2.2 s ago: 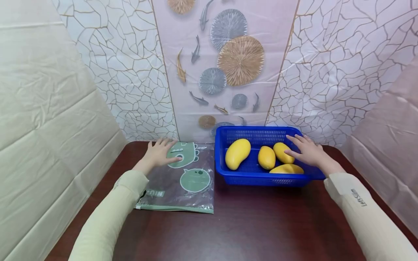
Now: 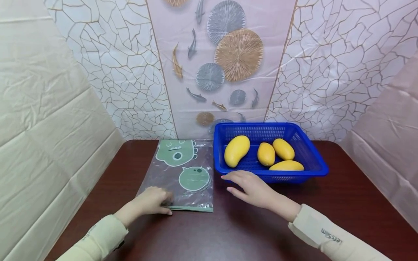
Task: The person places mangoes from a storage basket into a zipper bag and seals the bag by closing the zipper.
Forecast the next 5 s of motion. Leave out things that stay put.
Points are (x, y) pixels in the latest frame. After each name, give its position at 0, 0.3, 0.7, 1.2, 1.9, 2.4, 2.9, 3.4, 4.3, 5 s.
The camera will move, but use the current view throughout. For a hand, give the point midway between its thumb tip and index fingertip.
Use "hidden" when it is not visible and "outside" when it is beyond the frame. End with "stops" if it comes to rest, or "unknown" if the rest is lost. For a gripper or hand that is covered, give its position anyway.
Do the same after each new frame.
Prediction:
left hand: (176, 208) (177, 206) (176, 203) (177, 195) (183, 186) (174, 157) (180, 166) (181, 178) (191, 201) (193, 193)
right hand: (228, 183) (220, 193) (209, 210) (202, 211) (198, 200) (199, 204) (194, 201) (199, 197) (215, 194) (231, 185)

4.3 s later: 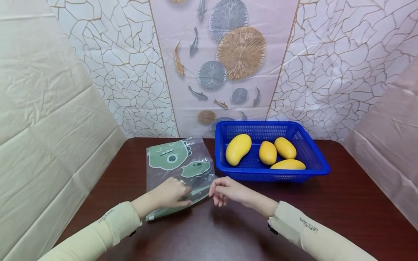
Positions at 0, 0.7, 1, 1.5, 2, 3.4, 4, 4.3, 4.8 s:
left hand: (192, 199) (194, 191) (202, 183) (213, 171) (234, 164) (246, 150) unknown
right hand: (216, 192) (232, 183) (233, 179) (241, 173) (247, 167) (272, 150) (268, 147) (269, 144) (272, 137)

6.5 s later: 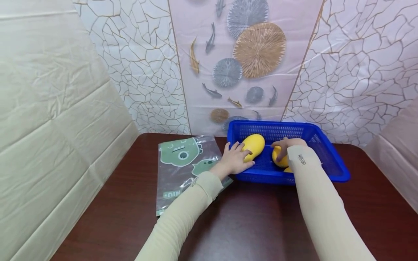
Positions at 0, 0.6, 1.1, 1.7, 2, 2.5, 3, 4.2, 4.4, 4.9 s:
yellow mango: (281, 156) (280, 157) (278, 155) (274, 160) (273, 157) (275, 148) (276, 144) (280, 146) stops
right hand: (277, 153) (275, 157) (275, 151) (276, 156) (275, 155) (277, 147) (276, 144) (281, 144) stops

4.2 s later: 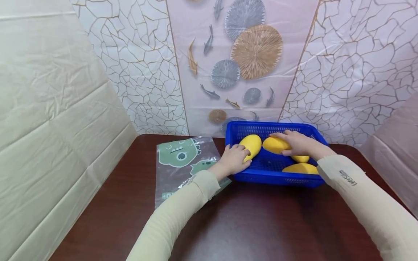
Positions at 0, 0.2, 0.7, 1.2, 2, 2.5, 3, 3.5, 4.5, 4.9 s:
yellow mango: (278, 146) (278, 144) (278, 146) (279, 147) (279, 150) (280, 151) (279, 153) (275, 155) (244, 174) (221, 186)
left hand: (254, 157) (254, 157) (256, 170) (242, 179) (209, 190) (191, 199) (184, 202) (183, 195) (184, 175) (186, 174)
right hand: (278, 144) (279, 143) (278, 144) (284, 147) (284, 148) (287, 150) (288, 152) (282, 156) (250, 173) (227, 187)

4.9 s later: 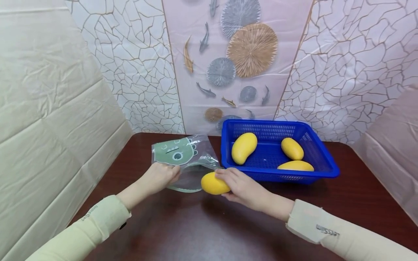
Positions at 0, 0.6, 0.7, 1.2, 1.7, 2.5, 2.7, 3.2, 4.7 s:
yellow mango: (217, 183) (203, 190) (203, 189) (203, 191) (202, 190) (204, 192) (203, 186) (200, 178) (198, 171)
left hand: (182, 172) (183, 176) (183, 177) (183, 183) (183, 188) (183, 190) (182, 190) (184, 188) (186, 192)
right hand: (223, 185) (207, 188) (207, 186) (208, 192) (207, 198) (214, 203) (218, 200) (213, 191) (222, 195)

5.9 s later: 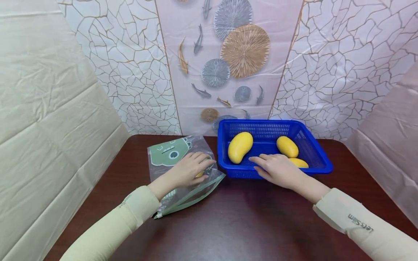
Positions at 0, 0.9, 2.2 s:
left hand: (216, 169) (240, 151) (251, 147)
right hand: (256, 164) (268, 148) (282, 136)

